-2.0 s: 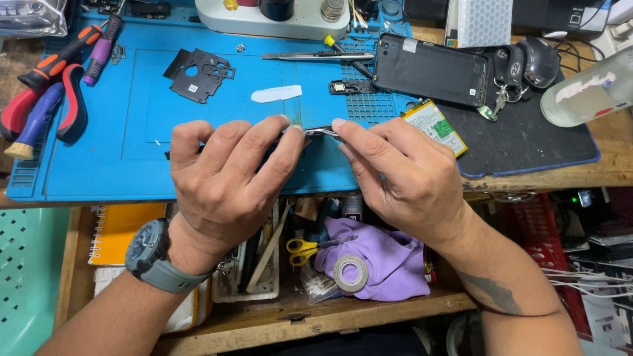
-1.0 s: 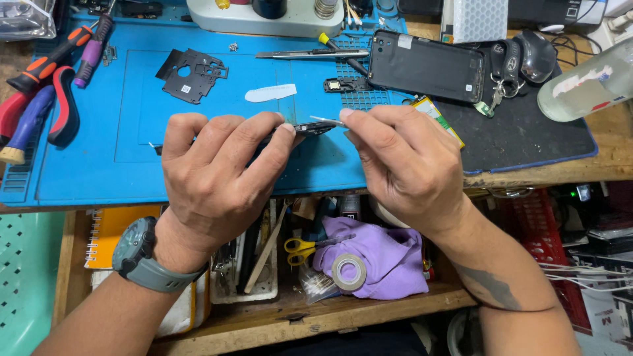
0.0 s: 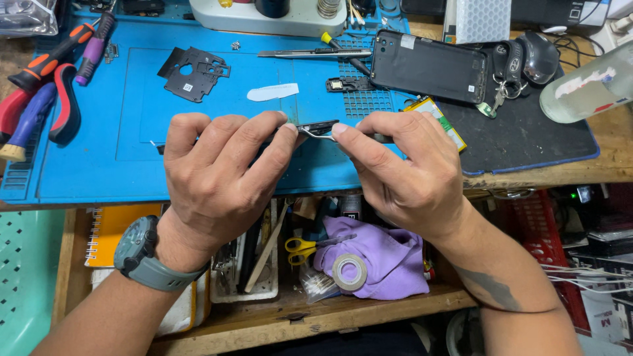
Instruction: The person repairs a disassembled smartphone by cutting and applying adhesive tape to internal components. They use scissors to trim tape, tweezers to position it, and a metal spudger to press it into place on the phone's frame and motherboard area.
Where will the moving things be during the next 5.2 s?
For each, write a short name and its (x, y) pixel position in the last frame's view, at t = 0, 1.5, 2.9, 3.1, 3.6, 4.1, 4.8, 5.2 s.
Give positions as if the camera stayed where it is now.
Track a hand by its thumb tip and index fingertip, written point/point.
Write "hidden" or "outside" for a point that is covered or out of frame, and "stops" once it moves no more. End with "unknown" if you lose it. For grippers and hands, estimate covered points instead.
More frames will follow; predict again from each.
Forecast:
opened smartphone frame: (265, 136) (276, 133) (275, 160) stops
curved metal tweezers: (374, 136) (395, 218) (510, 124) stops
small roll of white tape: (348, 272) (348, 272) (355, 253) (363, 249) (371, 242) (365, 245) (363, 249) (358, 239)
phone motherboard with copper shield: hidden (318, 138) (325, 157) stops
left hand: (284, 141)/(290, 124) (289, 133)/(269, 117) (343, 273)/(357, 237) (350, 272)/(362, 230) (357, 261)/(370, 209) (355, 268)/(376, 219) (365, 272)/(377, 230) (357, 244)/(375, 227)
right hand: (355, 141)/(338, 130) (421, 226)/(400, 202) (443, 218)/(477, 175) (399, 271)/(405, 208) (367, 269)/(375, 223) (370, 268)/(370, 235) (380, 260)/(394, 226) (392, 243)/(405, 207)

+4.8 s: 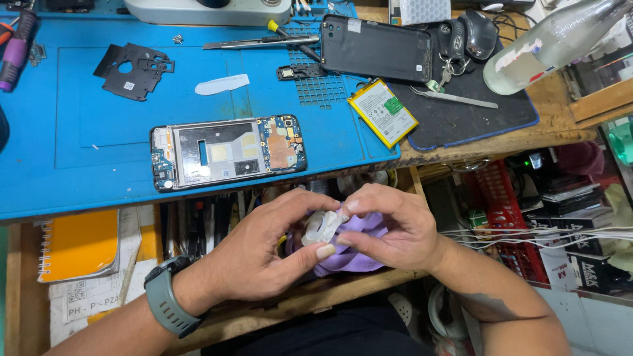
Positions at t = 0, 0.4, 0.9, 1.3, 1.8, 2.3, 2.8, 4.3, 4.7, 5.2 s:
small roll of white tape: (320, 229) (314, 220) (318, 242) (292, 225) (236, 190) (130, 150) (254, 200) (294, 264) stops
yellow-handled scissors: (275, 238) (275, 238) (275, 238) (275, 238) (275, 238) (275, 238) (267, 265) (389, 282) (375, 286) (373, 284)
left hand: (327, 252)/(337, 211) (316, 226)/(334, 209) (318, 230)/(327, 231) (325, 254)/(333, 229) (249, 206)/(258, 181) (168, 152)/(159, 131) (275, 209)/(269, 184) (323, 276)/(316, 249) (322, 278)/(317, 249) (323, 283)/(320, 258)
right hand: (344, 240)/(351, 205) (354, 222)/(360, 186) (110, 122)/(97, 104) (130, 232)/(125, 223) (455, 135)/(462, 112) (315, 251)/(292, 238) (311, 277)/(282, 264) (415, 315)/(386, 287) (419, 316)/(375, 292) (412, 316)/(375, 290)

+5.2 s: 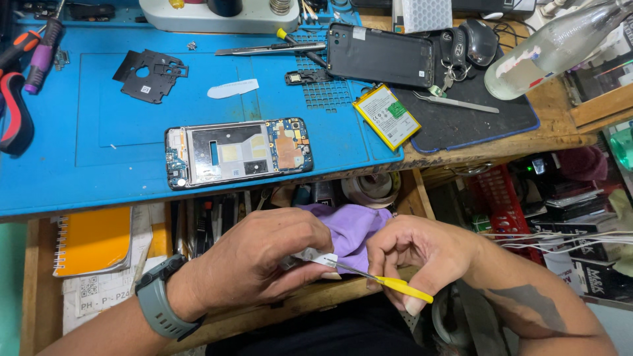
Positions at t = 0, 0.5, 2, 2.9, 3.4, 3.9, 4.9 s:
small roll of white tape: (305, 258) (304, 258) (303, 261) (302, 257) (293, 246) hidden hidden
yellow-handled scissors: (378, 279) (376, 278) (374, 280) (376, 280) (420, 253) (375, 247) (342, 244)
left hand: (330, 278)/(327, 252) (327, 278)/(326, 251) (326, 281)/(330, 252) (330, 281)/(329, 251) (309, 243)/(322, 230) (345, 242)/(344, 215) (314, 215)/(324, 218)
right hand: (416, 311)/(379, 288) (415, 306)/(377, 288) (409, 310)/(375, 289) (413, 309)/(376, 289) (457, 281)/(416, 265) (387, 283)/(362, 248) (344, 279)/(336, 242)

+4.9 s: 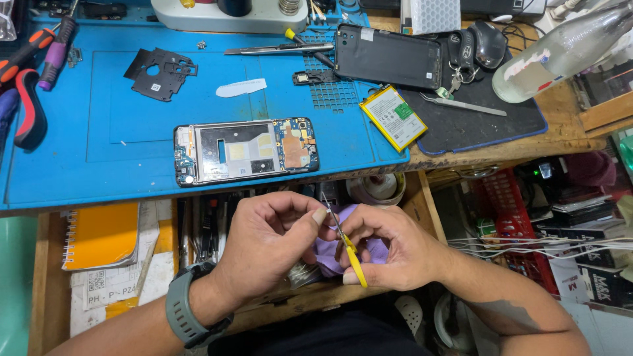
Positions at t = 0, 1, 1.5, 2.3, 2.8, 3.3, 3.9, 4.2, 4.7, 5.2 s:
opened smartphone frame: (246, 151) (246, 151) (249, 149) (254, 145) (262, 152) (123, 5) (253, 122) (250, 119) stops
curved metal tweezers: (465, 105) (465, 105) (465, 105) (465, 105) (468, 99) (461, 108) (453, 84) (350, 74) (355, 140) (337, 198)
yellow-handled scissors: (347, 243) (357, 233) (500, 128) (488, 119) stops
phone motherboard with copper shield: (296, 145) (296, 145) (298, 146) (303, 144) (310, 154) outside (295, 164) (295, 164) (295, 164) (295, 150)
left hand: (319, 214)/(329, 217) (317, 211)/(327, 213) (258, 172)/(244, 76) (253, 180)/(236, 75) (263, 150)/(234, 120) (115, 45)/outside (262, 122)/(227, 73) (257, 119)/(235, 78) (257, 116)/(232, 76) (258, 124)/(229, 73)
right hand: (348, 278)/(340, 242) (353, 265)/(351, 227) (517, 143)/(514, 123) (448, 238)/(430, 213) (480, 119)/(486, 99) (459, 114)/(466, 100) (454, 82)/(462, 65) (364, 69)/(360, 48) (337, 127)/(358, 87) (312, 165)/(317, 149)

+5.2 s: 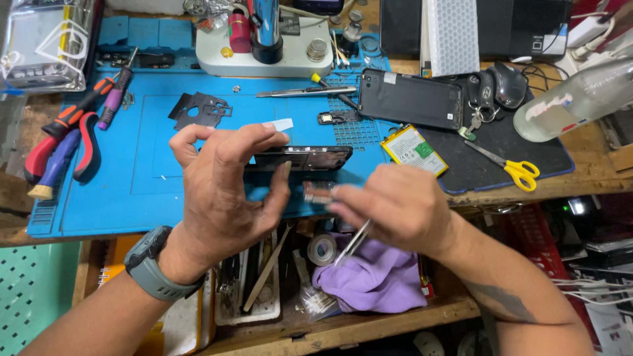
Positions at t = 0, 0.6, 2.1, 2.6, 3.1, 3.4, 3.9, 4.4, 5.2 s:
opened smartphone frame: (277, 159) (274, 158) (278, 158) (288, 156) (299, 156) (304, 153) (312, 150) (315, 147) (297, 148)
curved metal tweezers: (358, 235) (370, 179) (335, 121) (362, 121) (370, 140) (374, 139) (374, 142) (379, 135) (372, 140)
phone motherboard with copper shield: (320, 193) (329, 164) (327, 163) (330, 162) (337, 160) (340, 156) (340, 152) (340, 148) (339, 147)
left hand: (286, 166)/(266, 127) (306, 165)/(276, 122) (305, 165)/(280, 132) (305, 164)/(291, 136) (312, 166)/(295, 147) (312, 164)/(300, 143) (313, 161)/(303, 144) (313, 155)/(304, 144) (311, 156)/(311, 140)
right hand: (335, 205)/(341, 191) (340, 171)/(367, 134) (334, 122)/(349, 107) (358, 125)/(378, 106) (355, 148)/(381, 124) (357, 145)/(387, 121) (355, 146)/(388, 122) (365, 138)/(397, 116) (358, 146)/(386, 122)

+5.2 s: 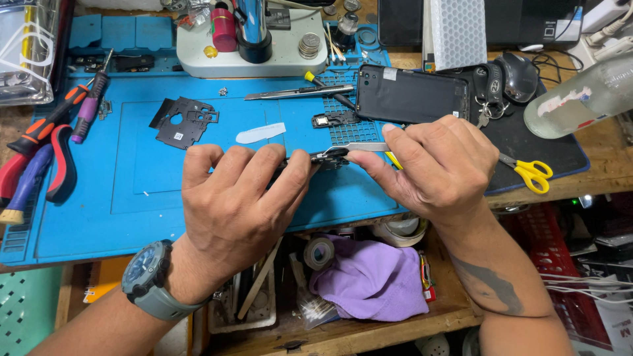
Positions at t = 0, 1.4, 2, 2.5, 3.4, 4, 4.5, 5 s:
opened smartphone frame: (287, 162) (291, 161) (303, 161) stops
curved metal tweezers: (371, 146) (380, 176) (342, 203) (357, 151) (380, 141) stops
right hand: (355, 157)/(385, 130) (351, 162)/(372, 129) (337, 173)/(320, 158) (371, 148)/(355, 136) (387, 157)/(356, 146) (383, 156)/(353, 148) (387, 157)/(358, 145) (388, 156)/(358, 146)

